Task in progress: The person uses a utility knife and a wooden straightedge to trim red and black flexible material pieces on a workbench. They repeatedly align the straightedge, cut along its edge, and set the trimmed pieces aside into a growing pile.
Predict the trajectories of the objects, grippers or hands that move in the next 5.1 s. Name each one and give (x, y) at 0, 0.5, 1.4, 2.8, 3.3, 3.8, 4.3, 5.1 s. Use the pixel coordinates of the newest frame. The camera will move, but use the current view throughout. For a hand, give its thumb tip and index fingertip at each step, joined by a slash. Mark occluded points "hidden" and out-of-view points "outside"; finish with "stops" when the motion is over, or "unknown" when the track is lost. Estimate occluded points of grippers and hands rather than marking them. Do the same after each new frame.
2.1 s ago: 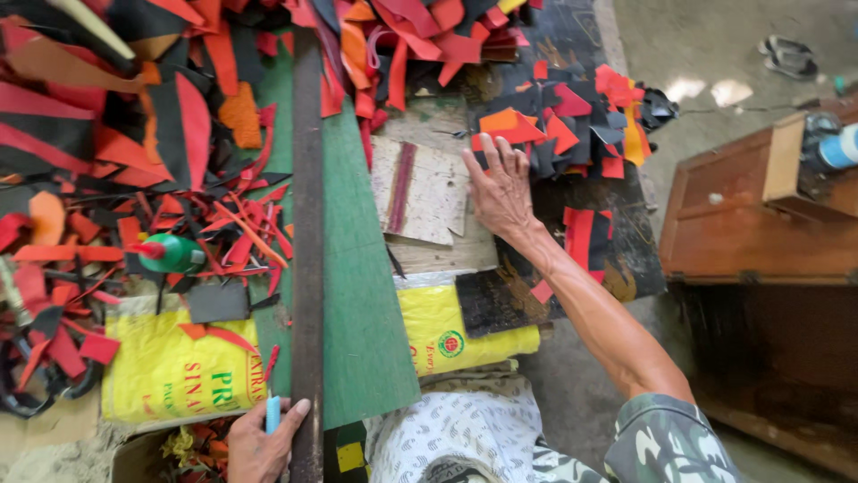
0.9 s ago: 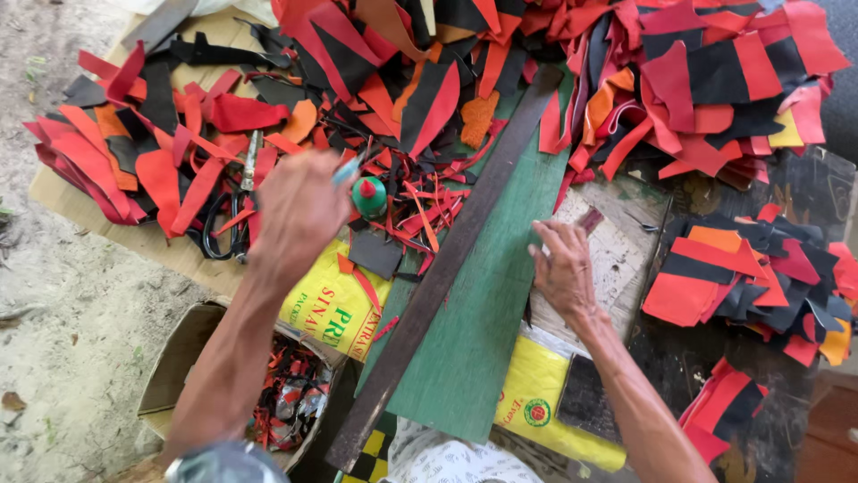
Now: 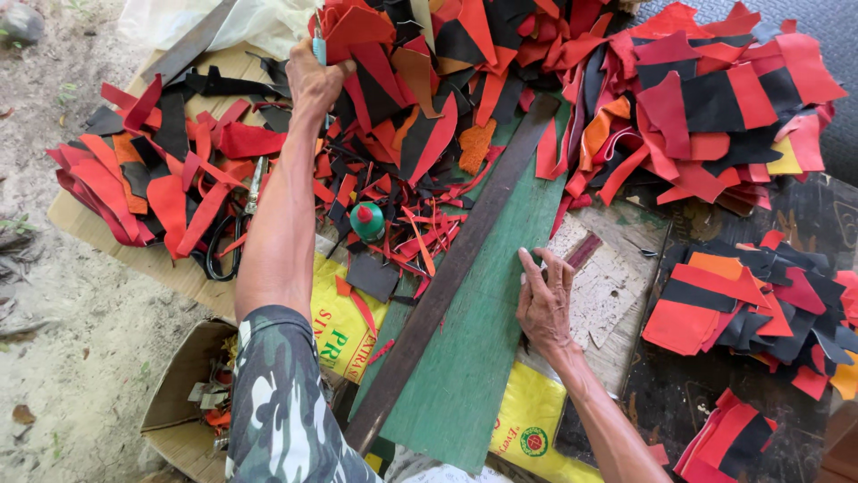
light blue utility knife: (319, 48) (330, 74) (382, 90) (351, 58) (391, 83) (454, 187) (495, 297) (492, 314)
red and black triangular-panel piece: (429, 140) (429, 140) (429, 140) (429, 140) (470, 175) (509, 297) (507, 310) (524, 304)
brown tapered leather piece: (416, 78) (470, 26) (458, 96) (458, 96) (510, 209) (568, 274) (557, 292) (556, 276)
red piece with black wedge: (371, 78) (387, 35) (409, 107) (411, 132) stops
left hand: (355, 58)/(333, 43) (344, 7)/(331, 19) (410, 126)/(356, 71) (373, 62)/(353, 57) (410, 99)/(404, 90) (466, 196)/(461, 193) (507, 321)/(492, 297) (516, 320)/(510, 319)
right hand: (528, 279)/(523, 252) (530, 279)/(523, 251) (535, 278)/(529, 252) (512, 256)/(507, 248) (507, 211)/(533, 185) (581, 257)/(564, 234) (566, 369)/(569, 350) (573, 377)/(577, 363)

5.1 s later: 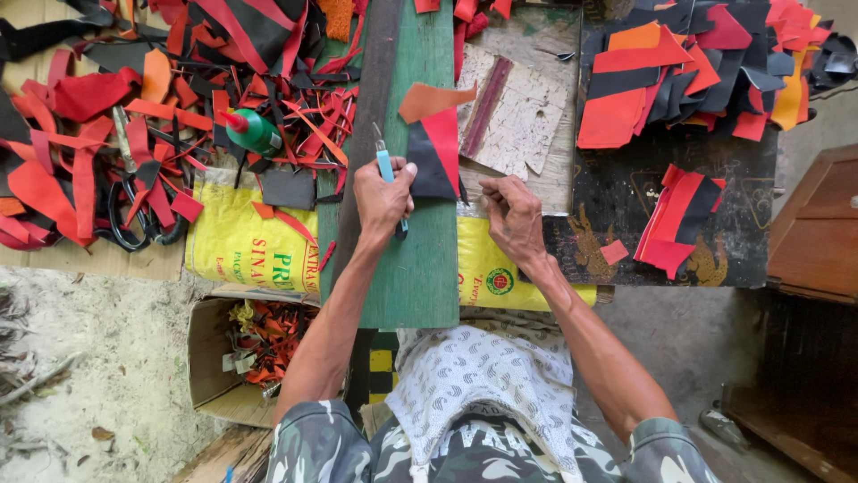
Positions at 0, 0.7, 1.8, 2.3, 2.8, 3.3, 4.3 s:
light blue utility knife: (386, 169) (454, 99) (491, 119) (491, 118) (497, 121) (417, 128) (403, 155)
red and black triangular-panel piece: (434, 153) (563, 69) (558, 106) (562, 109) (558, 118) stops
brown tapered leather piece: (432, 101) (535, 40) (550, 71) (557, 74) (558, 76) (558, 76) (540, 76)
left hand: (411, 165)/(408, 167) (493, 102)/(489, 84) (509, 135)/(501, 125) (511, 135)/(502, 134) (513, 135)/(500, 137) (421, 144)/(415, 125) (501, 186)/(504, 166)
right hand: (485, 199)/(483, 184) (553, 182)/(551, 163) (559, 173)/(558, 156) (560, 173)/(559, 157) (561, 179)/(559, 160) (565, 146)/(568, 130) (549, 105)/(564, 74)

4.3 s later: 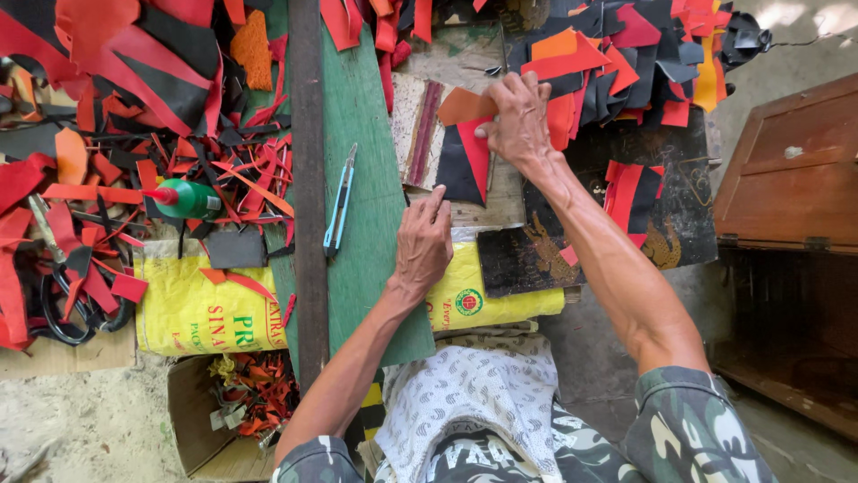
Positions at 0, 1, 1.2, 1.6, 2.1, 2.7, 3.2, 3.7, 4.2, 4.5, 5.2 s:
red and black triangular-panel piece: (464, 162) (464, 162) (464, 162) (464, 162) (464, 162) (464, 162) (464, 162) (464, 162) (464, 162) (464, 162) (459, 184)
brown tapered leather piece: (463, 107) (464, 115) (466, 117) (465, 121) (466, 122) (467, 125) (465, 125) (465, 127) (467, 127) (465, 127) (460, 129)
left hand: (445, 221)/(444, 202) (436, 221)/(439, 195) (436, 222)/(439, 195) (437, 221)/(440, 196) (437, 221)/(440, 196) (442, 216)/(442, 192) (439, 218)/(431, 183) (453, 222)/(433, 184) (453, 221)/(434, 184) (453, 222)/(433, 186) (445, 223)/(426, 188)
right hand: (478, 133)/(486, 102) (492, 106)/(485, 96) (500, 104)/(485, 99) (497, 112)/(481, 104) (496, 113)/(482, 107) (493, 126)/(484, 112) (484, 128)/(484, 117) (491, 135)/(483, 122) (498, 130)/(484, 113) (489, 136)/(485, 117) (489, 139)/(478, 113)

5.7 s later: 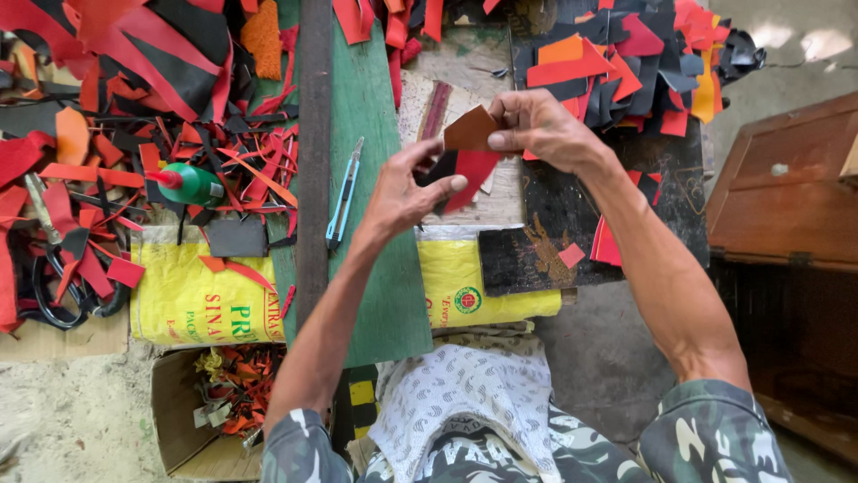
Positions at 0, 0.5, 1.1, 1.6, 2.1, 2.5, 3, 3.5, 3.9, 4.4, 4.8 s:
red and black triangular-panel piece: (459, 177) (445, 214) (414, 173) (393, 194) outside outside stops
brown tapered leather piece: (471, 130) (458, 146) (505, 145) (439, 177) outside outside stops
red piece with black wedge: (161, 60) (161, 60) (161, 60) (161, 60) (161, 60) (152, 45) (191, 19) (458, 137) (393, 130) (396, 89) outside
left hand: (464, 187)/(441, 146) (469, 179)/(461, 188) (413, 153)/(409, 140) (403, 154)/(404, 140) (92, 93)/(67, 77) (42, 51)/(1, 25) outside (434, 98)/(441, 83) (350, 104)/(358, 90) outside (92, 30)/outside
right hand: (490, 145)/(487, 132) (456, 146)/(460, 143) (511, 136)/(503, 128) (418, 172)/(412, 148) outside (429, 180)/(438, 135) (437, 181)/(440, 147) (471, 182)/(473, 170) (443, 125)/(431, 119) (399, 45)/(395, 40) (407, 112)/(402, 87)

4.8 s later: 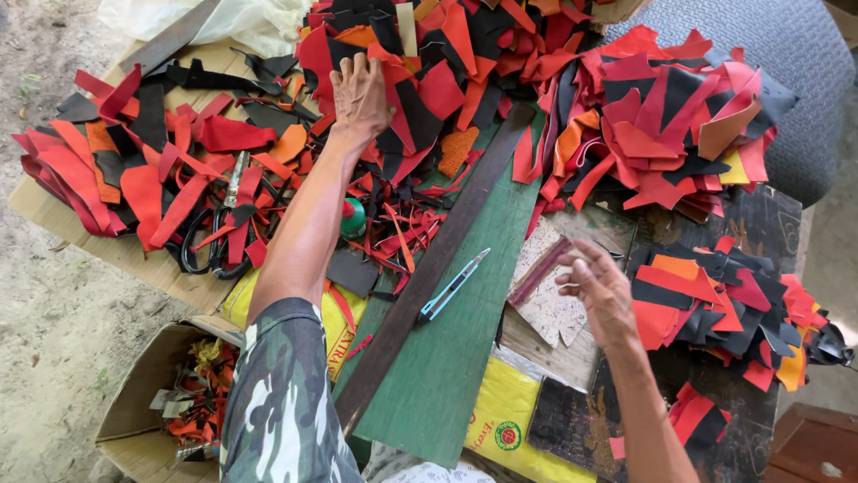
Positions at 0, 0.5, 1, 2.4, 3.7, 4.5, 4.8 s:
light blue utility knife: (452, 287) (452, 287) (452, 287) (452, 287) (452, 287) (460, 264) (365, 332)
pink and black piece with orange-red tip: (402, 107) (424, 107) (557, 285) (588, 305) stops
left hand: (391, 108)/(373, 60) (406, 80)/(405, 67) (571, 260)/(581, 238) (502, 282)/(508, 255) (497, 286)/(503, 260) (487, 296)/(487, 281) (416, 352)/(403, 335)
right hand: (579, 264)/(576, 243) (576, 292)/(572, 272) (620, 294)/(621, 271) (635, 300)/(624, 280) (641, 302)/(630, 286) (636, 307)/(633, 291) (633, 299)/(632, 292)

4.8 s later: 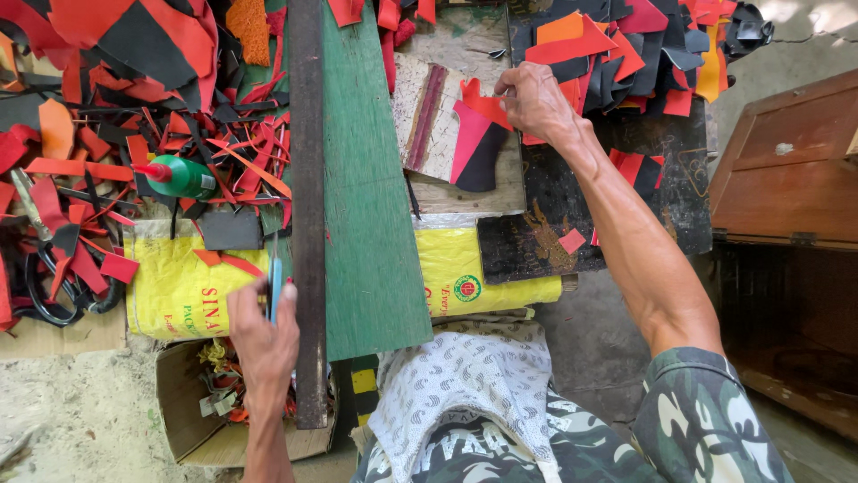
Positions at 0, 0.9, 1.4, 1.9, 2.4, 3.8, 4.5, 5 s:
light blue utility knife: (275, 282) (297, 362) (267, 350) (327, 337) (345, 329) stops
long dark wooden straightedge: (308, 201) (308, 202) (309, 216) (347, 215) (353, 205) (355, 197) (357, 198) (360, 204)
pink and black piece with orange-red tip: (479, 136) (478, 138) (408, 168) (362, 182) (350, 160) (348, 172) (348, 172) (337, 159)
left hand: (289, 287)/(269, 277) (318, 361)/(282, 360) (279, 360)/(284, 349) (328, 341)/(336, 351) (343, 331)/(338, 359) (337, 330)/(331, 356) (340, 332)/(334, 355) (338, 326)/(330, 344)
right hand: (507, 99)/(504, 91) (493, 121)/(503, 98) (411, 134)/(410, 117) (392, 246)/(377, 196) (359, 223)/(354, 185) (312, 115)/(293, 115) (287, 85)/(267, 91) (327, 181)/(309, 130)

